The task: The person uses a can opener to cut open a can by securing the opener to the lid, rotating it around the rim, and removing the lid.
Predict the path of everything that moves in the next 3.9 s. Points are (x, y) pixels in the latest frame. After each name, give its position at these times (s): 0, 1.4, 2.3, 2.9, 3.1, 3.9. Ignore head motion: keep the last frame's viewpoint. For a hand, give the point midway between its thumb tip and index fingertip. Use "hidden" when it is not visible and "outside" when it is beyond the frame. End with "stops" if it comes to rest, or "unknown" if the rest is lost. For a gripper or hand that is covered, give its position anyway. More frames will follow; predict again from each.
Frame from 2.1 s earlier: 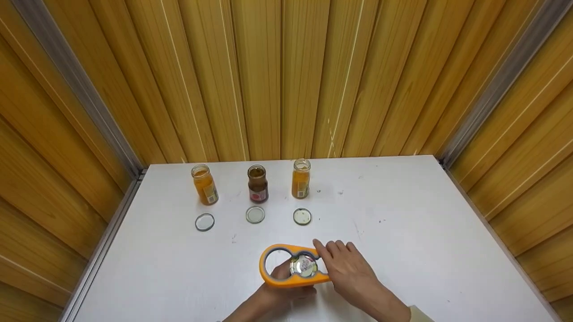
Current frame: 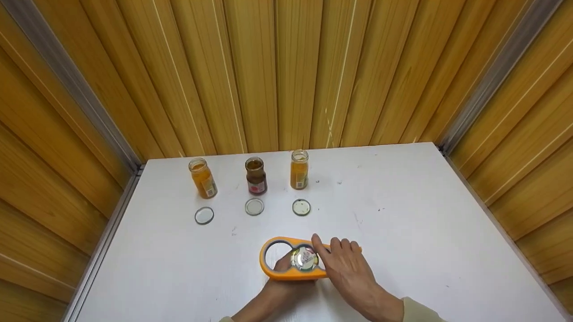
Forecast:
right hand: (328, 252) (331, 254) (327, 246) (331, 242) (333, 241) unknown

